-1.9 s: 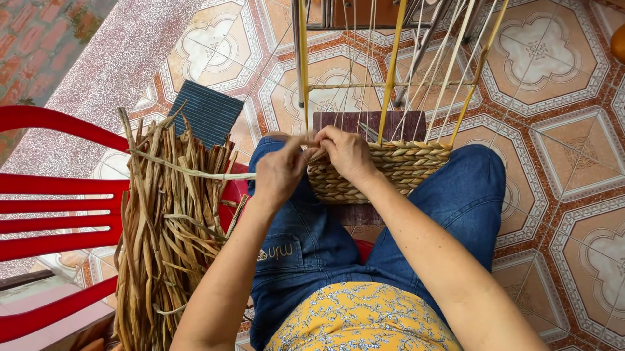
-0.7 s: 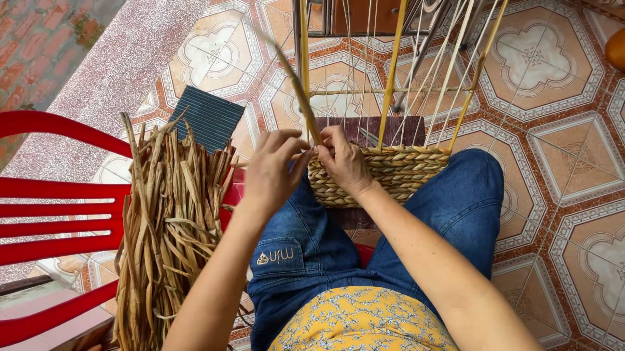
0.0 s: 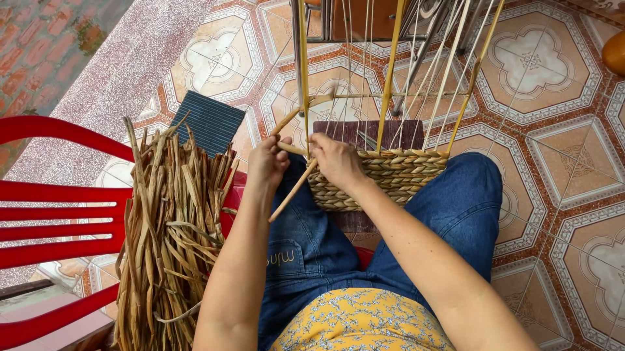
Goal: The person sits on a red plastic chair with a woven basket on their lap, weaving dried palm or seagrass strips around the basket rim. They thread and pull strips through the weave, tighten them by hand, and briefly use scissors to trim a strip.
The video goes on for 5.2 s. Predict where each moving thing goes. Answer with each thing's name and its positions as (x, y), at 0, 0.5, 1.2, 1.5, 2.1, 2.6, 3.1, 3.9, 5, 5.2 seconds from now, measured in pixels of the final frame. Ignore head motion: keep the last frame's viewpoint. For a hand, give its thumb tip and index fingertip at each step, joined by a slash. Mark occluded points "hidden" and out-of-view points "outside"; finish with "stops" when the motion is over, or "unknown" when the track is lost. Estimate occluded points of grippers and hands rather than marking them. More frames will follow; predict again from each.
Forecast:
long dried seagrass strip: (296, 111) (219, 149) (223, 132) (199, 152) (224, 134) (395, 207) (305, 116) (415, 146) (426, 186) (425, 181)
short dried seagrass strip: (293, 192) (293, 192) (268, 174) (289, 162) (334, 138) (331, 159) (328, 179) (329, 176) (346, 145) (344, 147)
left hand: (276, 135)/(282, 137) (220, 151)/(226, 161) (299, 162)/(301, 161) (298, 151)/(299, 151) (299, 145)/(309, 149) (315, 154)/(318, 143) (314, 157)/(316, 149) (319, 140)/(320, 144) (333, 149)/(333, 144) (334, 141)/(338, 143)
right hand: (315, 148)/(315, 147) (329, 134)/(323, 130) (291, 148)/(292, 149) (287, 150)/(281, 147) (327, 139)/(328, 135) (326, 187)/(324, 181) (322, 147)/(321, 139) (360, 165)/(358, 150) (348, 149)/(354, 137) (355, 149)/(366, 148)

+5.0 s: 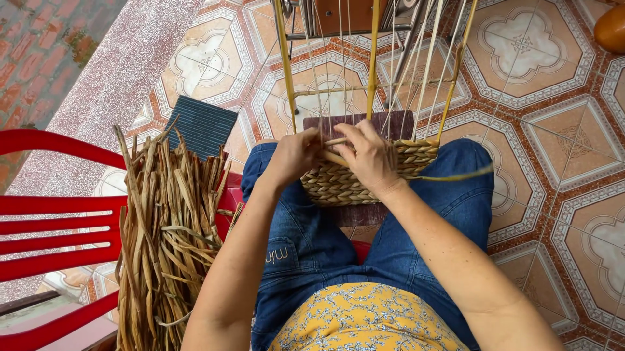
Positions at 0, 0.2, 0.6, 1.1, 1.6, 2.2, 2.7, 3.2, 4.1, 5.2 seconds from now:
woven basket with upright frame: (367, 173) (366, 171) (366, 169) (371, 174) (369, 170) (366, 172) (350, 173) (372, 175) (370, 173) (365, 173)
long dried seagrass strip: (415, 177) (414, 172) (388, 168) (409, 177) (406, 180) (395, 180) (388, 178) (388, 178) (425, 191) (332, 123)
dried seagrass strip with dark bent tip: hidden hidden hidden hidden (154, 173) (139, 170) (340, 161) (374, 161) (435, 162) (433, 183)
left hand: (321, 147)/(322, 142) (322, 138)/(326, 140) (301, 146)/(300, 133) (324, 140)/(322, 134) (199, 183)/(179, 186) (148, 163)/(137, 161) (325, 175)/(325, 160) (316, 148)/(314, 140) (319, 153)/(316, 141) (326, 139)/(324, 139)
right hand: (336, 145)/(340, 133) (344, 145)/(354, 143) (373, 144)/(379, 144) (356, 148)/(361, 142) (368, 160)/(375, 163) (374, 152)/(373, 148) (440, 130)/(435, 124) (538, 126)/(540, 120) (322, 147)/(330, 143) (349, 125)/(346, 126)

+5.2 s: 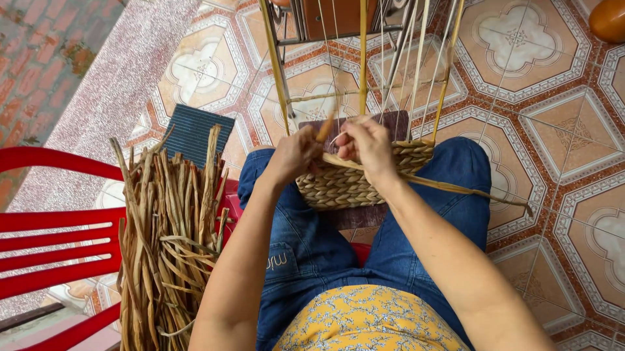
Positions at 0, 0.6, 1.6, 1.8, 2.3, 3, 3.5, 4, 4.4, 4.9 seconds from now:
long dried seagrass strip: (327, 127) (408, 149) (419, 164) (418, 175) (431, 184) (412, 180) (419, 149) (352, 125) (389, 146) (401, 153)
dried seagrass strip with dark bent tip: (430, 183) (408, 181) (390, 111) (400, 94) (437, 141) (421, 139) (439, 141) (420, 154) (407, 163) (386, 170)
left hand: (321, 143)/(319, 143) (319, 138)/(323, 133) (328, 150)/(327, 141) (333, 141)/(332, 138) (338, 137)/(339, 141) (345, 143)/(341, 141) (347, 150)/(346, 143) (340, 141)/(338, 141) (350, 143)/(352, 142) (341, 148)/(337, 137)
right hand: (342, 129)/(340, 130) (374, 151)/(384, 148) (341, 132)/(340, 128) (379, 130)/(371, 130) (353, 153)/(353, 145) (583, 102)/(599, 89) (386, 154)/(386, 148) (360, 132)/(358, 131) (375, 148)/(381, 132) (380, 159)/(386, 154)

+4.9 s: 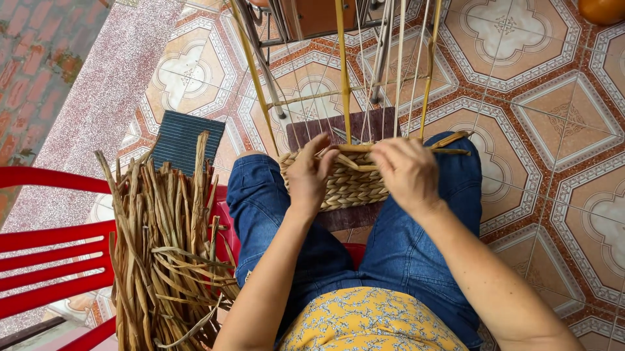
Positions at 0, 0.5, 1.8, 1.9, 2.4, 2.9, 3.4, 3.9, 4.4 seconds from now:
long dried seagrass strip: (391, 149) (386, 158) (380, 176) (382, 180) (386, 180) (386, 180) (394, 164) (391, 96) (385, 126)
dried seagrass strip with dark bent tip: (376, 168) (430, 135) (368, 144) (337, 152) (357, 117) (430, 139) (402, 157) (433, 161) (441, 168)
left hand: (330, 147)/(325, 136) (351, 145)/(344, 144) (341, 150)/(339, 148) (341, 146)/(341, 145) (295, 144)/(298, 135) (316, 166)/(320, 150) (359, 161)/(361, 153) (349, 149)/(345, 142) (358, 143)/(352, 137)
right hand: (370, 157)/(376, 151) (393, 127)/(398, 126) (369, 133)/(362, 131) (372, 142)/(368, 143) (407, 143)/(398, 146) (475, 139)/(468, 137) (407, 171)/(406, 161) (370, 153)/(365, 147) (370, 152)/(371, 150)

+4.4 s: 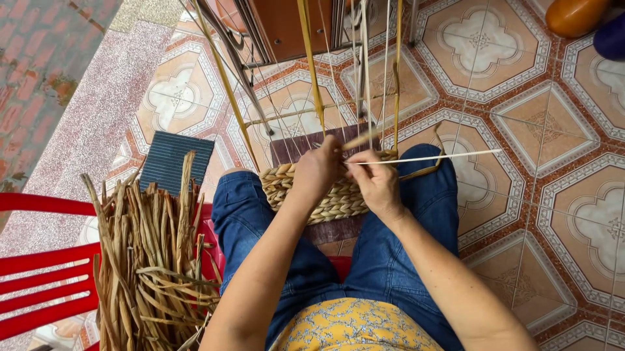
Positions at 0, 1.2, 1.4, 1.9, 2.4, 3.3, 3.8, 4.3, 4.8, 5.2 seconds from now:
long dried seagrass strip: (366, 136) (422, 150) (412, 157) (377, 172) (392, 183) (394, 142) (377, 126) (378, 157) (383, 154) (384, 161)
dried seagrass strip with dark bent tip: (420, 173) (403, 119) (389, 118) (400, 144) (382, 151) (378, 155) (376, 157) (381, 154) (385, 151) (397, 150)
left hand: (341, 153)/(335, 147) (352, 151)/(342, 148) (342, 157)/(341, 149) (352, 142)/(347, 138) (352, 144)/(354, 141) (356, 159)/(353, 154) (358, 149)/(353, 150) (361, 154)/(360, 152) (352, 159)/(348, 145) (360, 145)/(353, 144)
right hand: (352, 160)/(353, 159) (368, 159)/(362, 154) (357, 147)/(351, 137) (397, 143)/(386, 139) (385, 152)/(397, 150) (372, 156)/(370, 141) (373, 151)/(373, 144) (378, 158)/(385, 145) (387, 159)/(398, 150) (384, 167)/(390, 159)

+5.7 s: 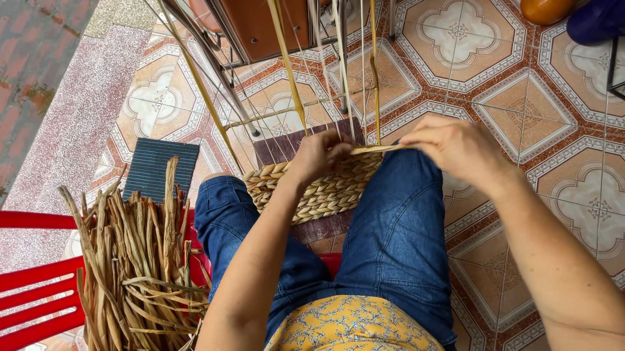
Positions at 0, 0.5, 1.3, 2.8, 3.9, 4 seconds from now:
long dried seagrass strip: (379, 148) (366, 133) (375, 147) (375, 150) (378, 148) (382, 147)
dried seagrass strip with dark bent tip: hidden hidden (382, 182) hidden (401, 126) hidden
thick dried seagrass strip: (169, 204) (169, 204) (169, 204) (169, 204) (175, 192) (159, 160)
left hand: (350, 148)/(348, 144) (346, 155)/(345, 147) (358, 143)/(360, 140) (361, 141)/(363, 134) (177, 178)/(167, 183) (163, 163)/(162, 164)
right hand: (404, 153)/(401, 149) (365, 146)/(357, 132) (384, 144)/(385, 134) (384, 143)/(393, 133) (391, 144)/(395, 141) (397, 141)/(402, 134)

